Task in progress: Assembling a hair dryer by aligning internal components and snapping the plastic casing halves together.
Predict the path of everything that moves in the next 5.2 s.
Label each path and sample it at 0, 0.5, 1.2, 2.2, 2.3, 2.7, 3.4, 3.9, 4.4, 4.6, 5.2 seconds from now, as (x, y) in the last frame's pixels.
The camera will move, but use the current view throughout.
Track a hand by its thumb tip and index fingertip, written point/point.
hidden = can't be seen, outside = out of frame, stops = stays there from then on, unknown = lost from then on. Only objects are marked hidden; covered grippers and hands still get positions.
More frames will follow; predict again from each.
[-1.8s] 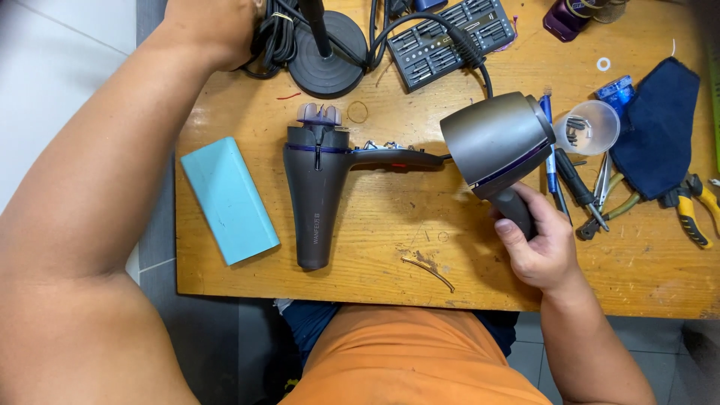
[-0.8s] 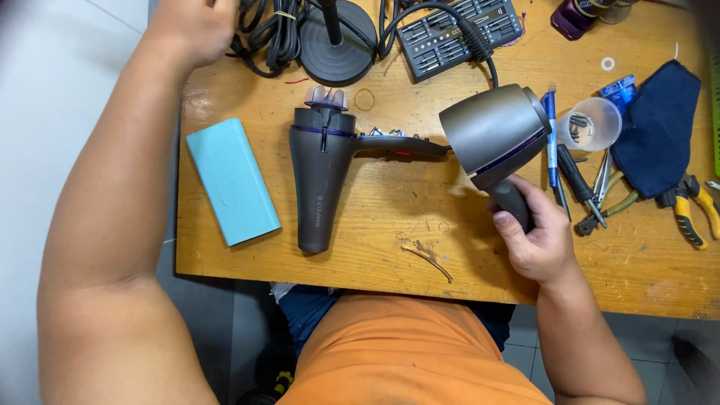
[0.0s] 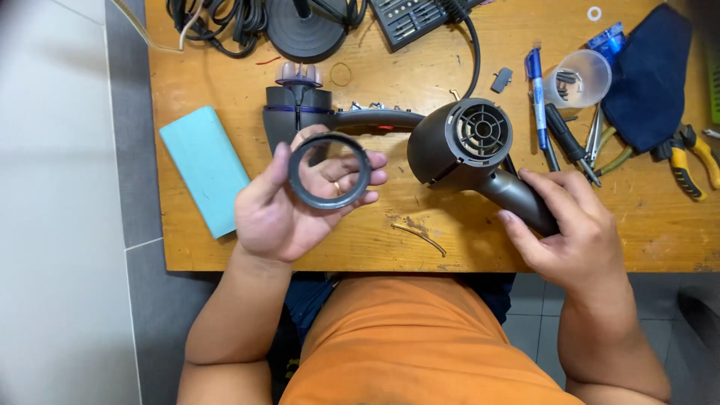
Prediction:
grey hair dryer rear casing with grille: (472, 152) (508, 141) (485, 137) (452, 162) (449, 161) (512, 134) (530, 88) (440, 27) (433, 48) (379, 93) (372, 111)
hair dryer front body with purple fan: (302, 121) (302, 121) (302, 121) (302, 121) (302, 121) (302, 121) (302, 121) (302, 135) (341, 154) (351, 178) (340, 184)
chrome and black trim ring: (330, 171) (425, 161) (449, 153) (449, 162) (448, 159) (463, 52) (513, 18) stops
black power cord with ribbed sleeve: (459, 13) (459, 13) (459, 13) (459, 13) (459, 13) (459, 13) (459, 13) (459, 13) outside outside outside
left hand: (283, 145)/(335, 135) (429, 176)/(407, 126) (471, 182)/(440, 115) (482, 188)/(446, 116) (482, 188)/(436, 105) (489, 64)/(484, 1) (399, 99)/(379, 29) (332, 145)/(251, 91) (398, 162)/(299, 91) (400, 166)/(298, 105) (397, 168)/(294, 102)
right hand: (506, 212)/(526, 171) (527, 213)/(572, 193) (487, 224)/(528, 206) (474, 233)/(482, 208) (476, 230)/(483, 207) (514, 220)/(533, 198) (545, 180)/(547, 152) (499, 105)/(493, 72) (536, 119)/(541, 32) (494, 133)/(487, 66) (483, 145)/(467, 84)

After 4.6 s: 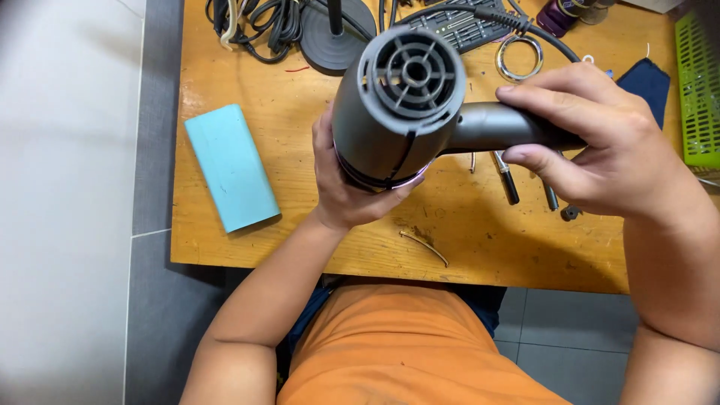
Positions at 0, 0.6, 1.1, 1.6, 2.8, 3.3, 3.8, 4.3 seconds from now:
grey hair dryer rear casing with grille: (407, 107) (396, 123) (401, 121) (409, 131) (413, 135) (390, 177) (356, 175) (343, 172)
black power cord with ribbed sleeve: (503, 18) (498, 27) (506, 31) (500, 35) (530, 44) (561, 55) (570, 54) (570, 56)
left hand: (416, 176)/(332, 110) (412, 178)/(326, 107) (414, 179)/(330, 109) (411, 183)/(335, 114) (415, 194)/(340, 121) (390, 241)/(339, 133) (341, 261)/(305, 153) (323, 237)/(301, 135)
right hand: (509, 151)/(507, 92) (496, 162)/(485, 106) (497, 157)/(488, 105) (499, 159)/(492, 110) (491, 160)/(489, 116) (474, 183)/(466, 137) (514, 152)/(511, 109) (509, 141)/(511, 79)

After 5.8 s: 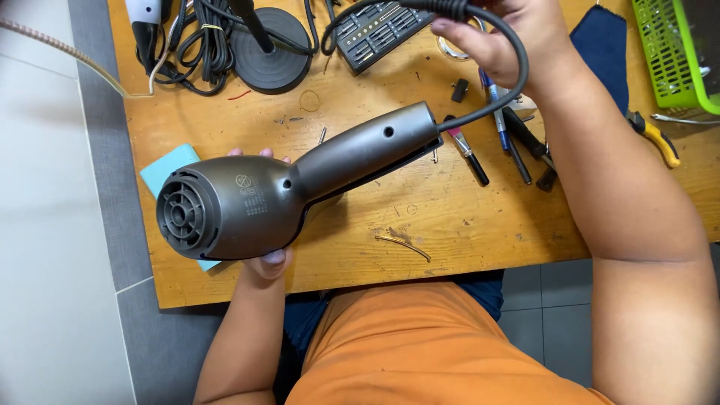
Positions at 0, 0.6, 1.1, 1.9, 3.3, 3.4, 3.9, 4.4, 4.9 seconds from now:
grey hair dryer rear casing with grille: (253, 200) (198, 178) (124, 254) (109, 280) (225, 203) (226, 204) (239, 201) (229, 186) (236, 151)
hair dryer front body with purple fan: (309, 214) (251, 236) (188, 298) (194, 307) (285, 233) (288, 232) (295, 231) (294, 223) (283, 226)
black power cord with ribbed sleeve: (448, 8) (458, 109) (374, 142) (357, 177) (446, 149) (447, 148) (455, 141) (452, 140) (430, 148)
left hand: (230, 216)/(226, 143) (165, 230)/(197, 177) (101, 305)/(129, 241) (113, 344)/(98, 287) (202, 244)/(176, 199) (204, 241)/(179, 197) (217, 231)/(192, 186) (220, 235)/(185, 173) (213, 205)/(222, 155)
right hand: (444, 22)/(448, 7) (435, 135)/(450, 103) (382, 147)/(366, 126) (368, 186)/(346, 162) (451, 164)/(436, 133) (456, 162)/(438, 132) (455, 158)/(443, 124) (452, 157)/(439, 125) (454, 144)/(437, 133)

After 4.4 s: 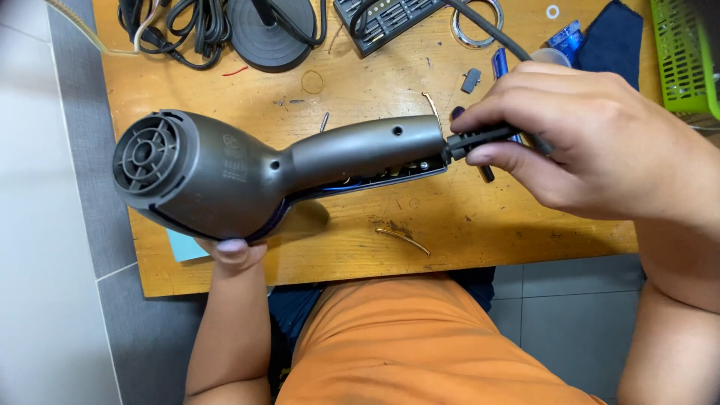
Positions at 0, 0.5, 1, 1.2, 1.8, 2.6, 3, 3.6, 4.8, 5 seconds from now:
grey hair dryer rear casing with grille: (225, 174) (230, 137) (232, 124) (238, 123) (241, 132) (239, 142) (232, 139) (256, 137) (262, 136) (263, 134)
hair dryer front body with purple fan: (295, 216) (282, 218) (282, 216) (279, 220) (267, 223) (263, 231) (259, 227) (270, 223) (274, 222) (277, 220)
black power cord with ribbed sleeve: (475, 139) (454, 148) (445, 191) (442, 188) (435, 191) (421, 203) (415, 197) (424, 199) (415, 196) (419, 187)
left hand: (215, 227)/(177, 158) (208, 194)/(218, 139) (207, 173)/(257, 135) (216, 174)/(262, 141) (218, 181)/(234, 135) (220, 190)/(223, 142) (214, 189)/(215, 139) (230, 173)/(257, 147) (238, 169)/(253, 141) (243, 170)/(247, 140)
right hand: (473, 158)/(462, 123) (482, 145)/(464, 133) (455, 185)/(444, 172) (462, 169)/(445, 162) (436, 195)/(442, 173) (443, 189)/(431, 192) (422, 191)/(422, 186) (416, 206)/(419, 181) (398, 209)/(415, 182) (405, 184)/(414, 166)

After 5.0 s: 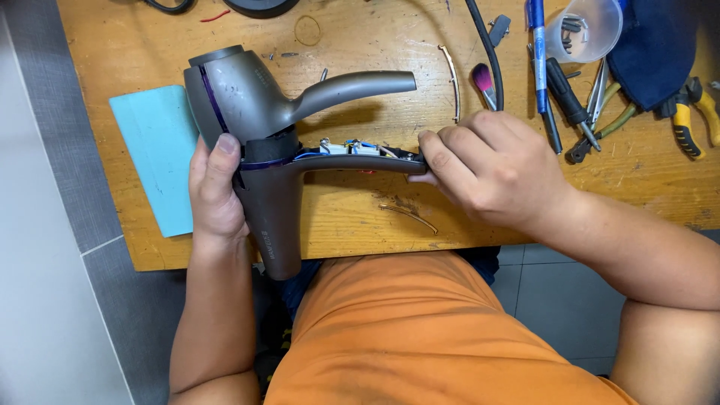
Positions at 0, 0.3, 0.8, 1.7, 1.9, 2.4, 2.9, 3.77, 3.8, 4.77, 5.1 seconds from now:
grey hair dryer rear casing with grille: (245, 97) (243, 97) (252, 101) (236, 30) stops
hair dryer front body with purple fan: (272, 194) (274, 194) (281, 199) (341, 222) (335, 236) (348, 285) (390, 292) (388, 291) (387, 291) (374, 277) (375, 281)
black power cord with ribbed sleeve: (433, 161) (432, 158) (442, 161) (564, 47) (636, 43) (568, 105) (567, 153) (575, 207) (579, 206) (538, 163) (550, 165)
left hand: (229, 138)/(235, 100) (233, 138)/(236, 101) (243, 141)/(241, 103) (212, 148)/(174, 106) (196, 259)/(149, 134) (487, 234)/(509, 166) (505, 245)/(521, 176) (497, 265)/(516, 206) (497, 266)/(516, 208) (508, 241)/(496, 199) (513, 226)/(492, 215)
right hand: (418, 157)/(429, 135) (415, 164)/(437, 142) (411, 169)/(431, 138) (481, 151)/(489, 165) (524, 181)/(508, 182) (507, 163)/(523, 137) (551, 184)/(535, 150) (574, 239)/(532, 210) (575, 239)/(534, 212) (514, 196)/(508, 164) (558, 196)/(507, 134)

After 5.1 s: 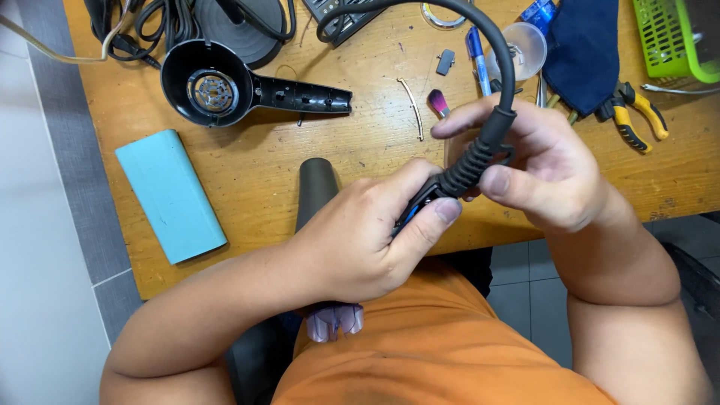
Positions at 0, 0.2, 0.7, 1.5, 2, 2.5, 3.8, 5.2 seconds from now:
grey hair dryer rear casing with grille: (221, 84) (221, 84) (221, 84) (221, 84) (221, 84) (221, 84) (277, 86) (425, 201)
hair dryer front body with purple fan: (343, 270) (332, 288) (319, 268) (312, 252) (321, 247) (316, 249) (307, 271) (342, 234)
black power cord with ribbed sleeve: (475, 158) (475, 150) (445, 94) (428, 55) (437, 45) (437, 75) (385, 62) (363, 13)
left hand: (449, 209)/(438, 206) (446, 211)/(439, 205) (398, 126)/(429, 174) (398, 96)/(409, 148) (405, 80)/(425, 133) (405, 87)/(433, 144) (361, 93)/(396, 148) (386, 42)/(381, 75)
right hand: (481, 180)/(442, 138) (470, 181)/(449, 143) (448, 119)/(415, 94) (440, 71)/(407, 39) (434, 36)/(428, 10) (466, 54)/(435, 52) (329, 77)/(313, 63) (486, 159)/(473, 58)

